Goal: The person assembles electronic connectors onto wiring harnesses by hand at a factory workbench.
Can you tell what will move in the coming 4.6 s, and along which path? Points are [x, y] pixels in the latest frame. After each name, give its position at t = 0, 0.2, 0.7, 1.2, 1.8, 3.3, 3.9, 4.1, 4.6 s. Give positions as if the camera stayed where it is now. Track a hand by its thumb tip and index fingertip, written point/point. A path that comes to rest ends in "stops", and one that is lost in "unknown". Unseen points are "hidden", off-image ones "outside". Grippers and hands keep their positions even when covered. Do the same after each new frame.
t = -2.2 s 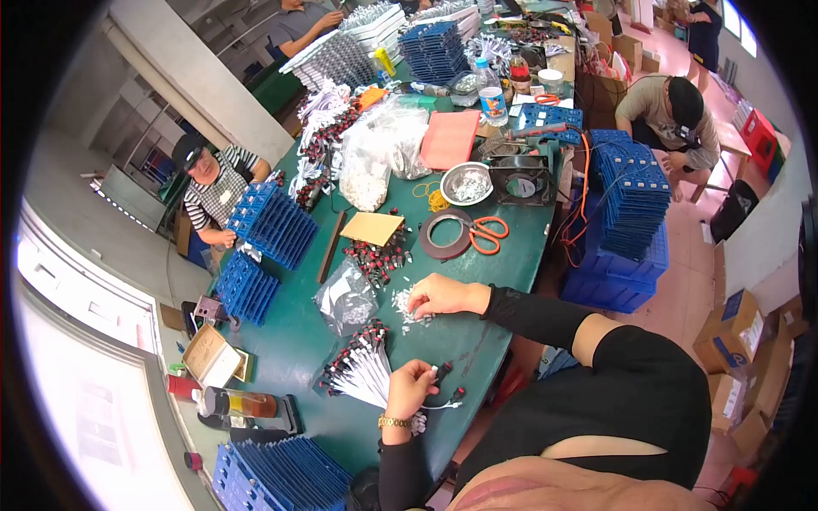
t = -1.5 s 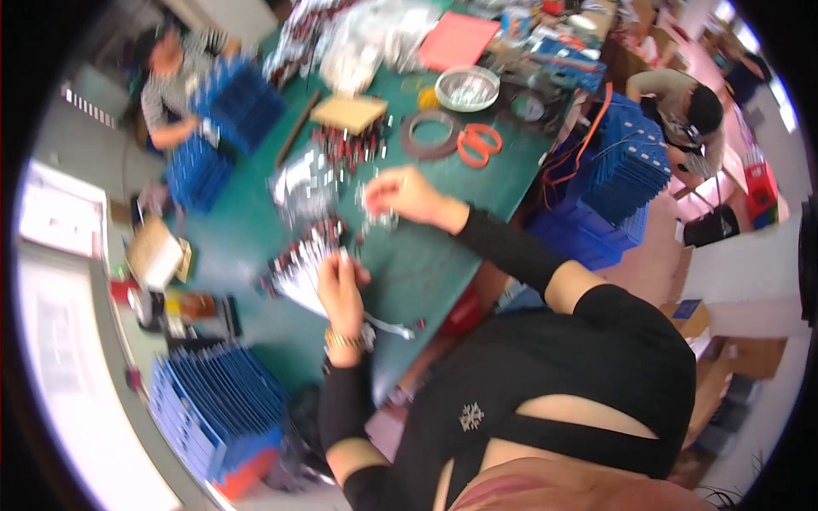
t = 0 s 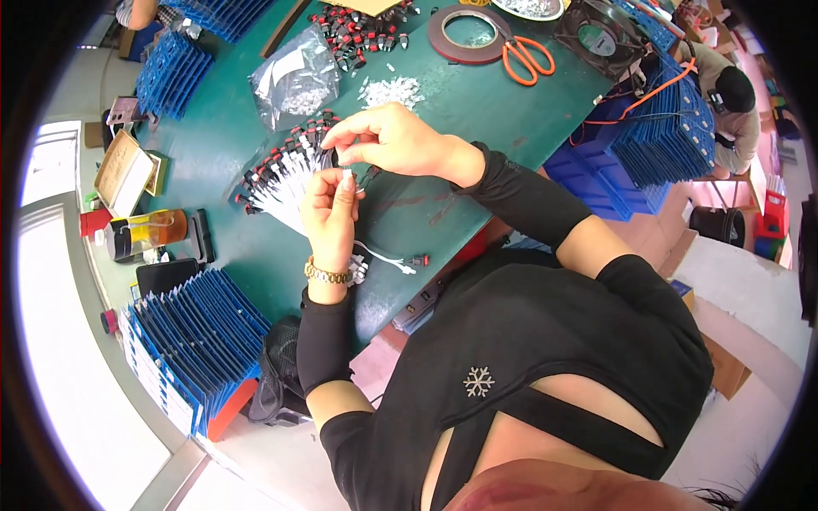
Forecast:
white wire with connector: [348, 178] [351, 178] [348, 178] [338, 168] [329, 173] [383, 262] stops
white wire with connector: hidden hidden hidden hidden hidden [327, 166] [353, 167] [386, 180] [362, 177]
left hand: [347, 178]/[349, 178] [351, 179]/[353, 180] [349, 178]/[353, 177] [340, 173]/[345, 172] [332, 172]/[338, 168] [333, 172]/[333, 170] [355, 173]/[359, 171] [386, 186]/[389, 185] [363, 179]/[365, 177]
right hand: [346, 156]/[328, 145] [350, 161]/[323, 140] [351, 163]/[317, 130] [346, 154]/[338, 149] [345, 173]/[328, 165] [386, 244]/[379, 238] [371, 135]/[371, 132] [372, 127]/[372, 122] [363, 131]/[362, 124]

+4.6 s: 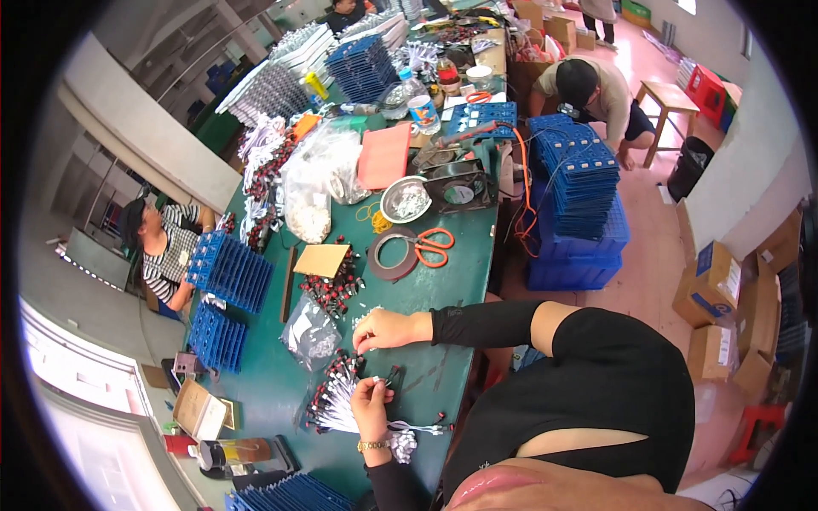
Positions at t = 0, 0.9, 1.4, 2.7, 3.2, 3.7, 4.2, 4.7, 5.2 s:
white wire with connector: [381, 382] [360, 383] stops
left hand: [382, 383]/[383, 382] [360, 384]/[361, 383] stops
right hand: [364, 353]/[362, 349] [362, 361]/[360, 359] [357, 357]/[358, 358] [360, 370]/[358, 369] stops

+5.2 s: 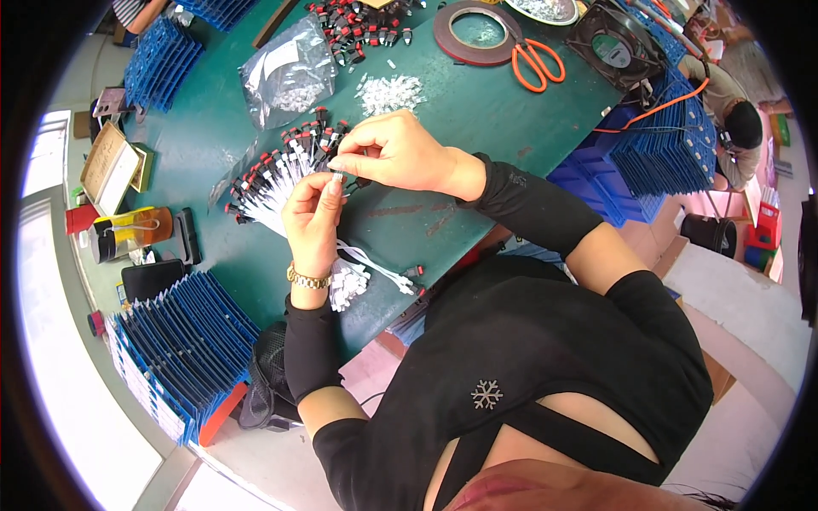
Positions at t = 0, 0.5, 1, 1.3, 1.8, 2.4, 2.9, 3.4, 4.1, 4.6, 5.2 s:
white wire with connector: [337, 178] [338, 178] [341, 179] [355, 209] [362, 237] [371, 247] stops
white wire with connector: hidden hidden hidden hidden [303, 176] [316, 164] [335, 196] [333, 156] [355, 151] [361, 164] [359, 174]
right hand: [340, 166]/[342, 157] [341, 172]/[342, 165] [339, 175]/[346, 171] [373, 191]/[377, 184] [391, 244]/[389, 246] [397, 166]/[391, 150] [397, 143]/[403, 139] [383, 145]/[377, 140] [388, 150]/[387, 145] [390, 138]/[388, 129] [375, 159]/[383, 148]

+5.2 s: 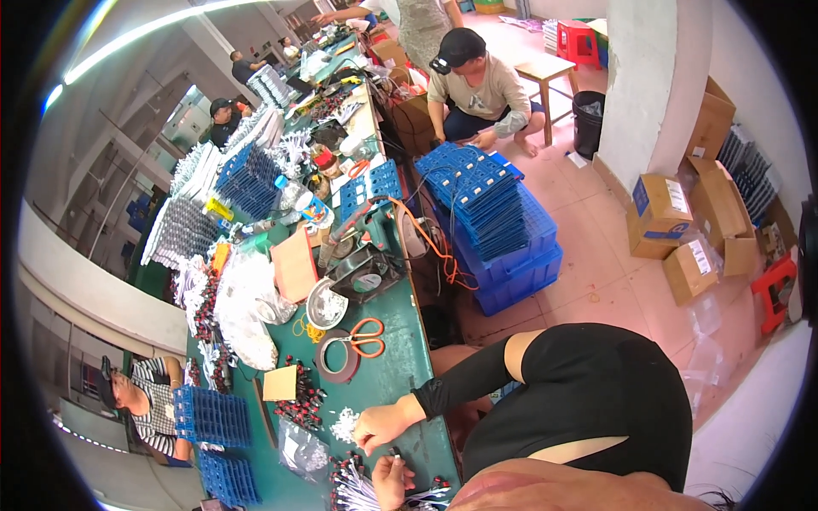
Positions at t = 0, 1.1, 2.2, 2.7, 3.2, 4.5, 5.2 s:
white wire with connector: [394, 460] [368, 459] [356, 463] [356, 461] [347, 461] stops
left hand: [391, 457]/[393, 459] [367, 458]/[367, 459] [359, 465]/[360, 459] [360, 462]/[363, 458] [347, 463]/[351, 458] [356, 463]/[351, 465] [355, 465]/[350, 467]
right hand: [371, 455]/[370, 446] [369, 456]/[371, 448] [377, 459]/[374, 452] [365, 437]/[362, 436] [326, 448]/[321, 449] [339, 455]/[341, 457] [340, 459]/[340, 461]

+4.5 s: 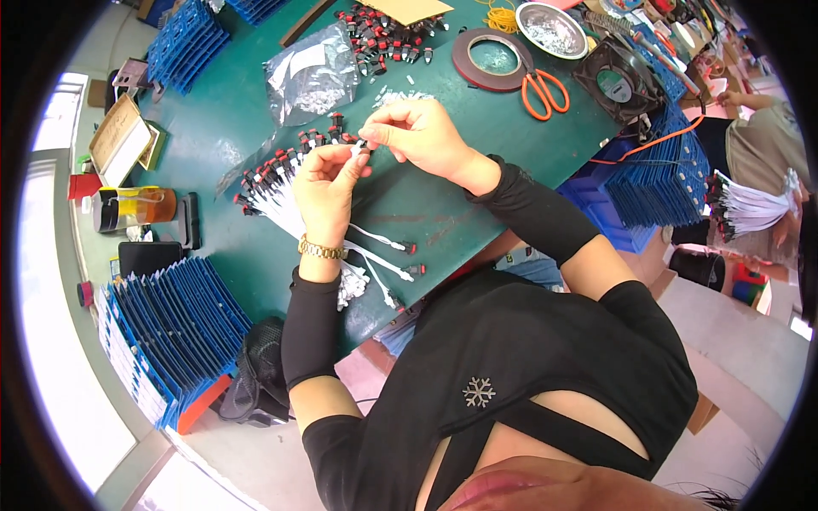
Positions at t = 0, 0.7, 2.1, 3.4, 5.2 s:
white wire with connector: [359, 149] [355, 148] [343, 142] [357, 151] [356, 145]
tied bundle of white wires with red and black ends: [751, 206] [751, 206] [751, 206] [568, 93] [224, 90]
left hand: [362, 158]/[352, 152] [357, 159]/[347, 153] [339, 146]/[335, 146] [360, 156]/[356, 150] [356, 146]/[359, 149]
right hand: [368, 132]/[361, 134] [364, 138]/[357, 138] [357, 152]/[359, 126] [648, 13]/outside [253, 96]/[240, 86]

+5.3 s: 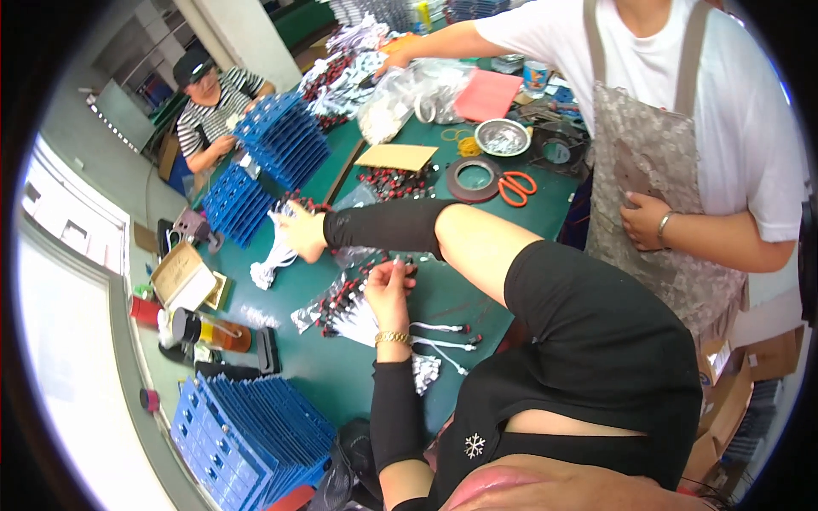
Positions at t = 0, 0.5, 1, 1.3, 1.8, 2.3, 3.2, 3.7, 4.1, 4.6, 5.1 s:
right hand: [307, 256]/[289, 242] [403, 242]/[392, 225] [498, 252]/[495, 237] [505, 242]/[502, 230] [511, 241]/[504, 239] [516, 235]/[506, 222] [509, 235]/[512, 243] [512, 233]/[511, 217] [512, 233]/[508, 221] stops

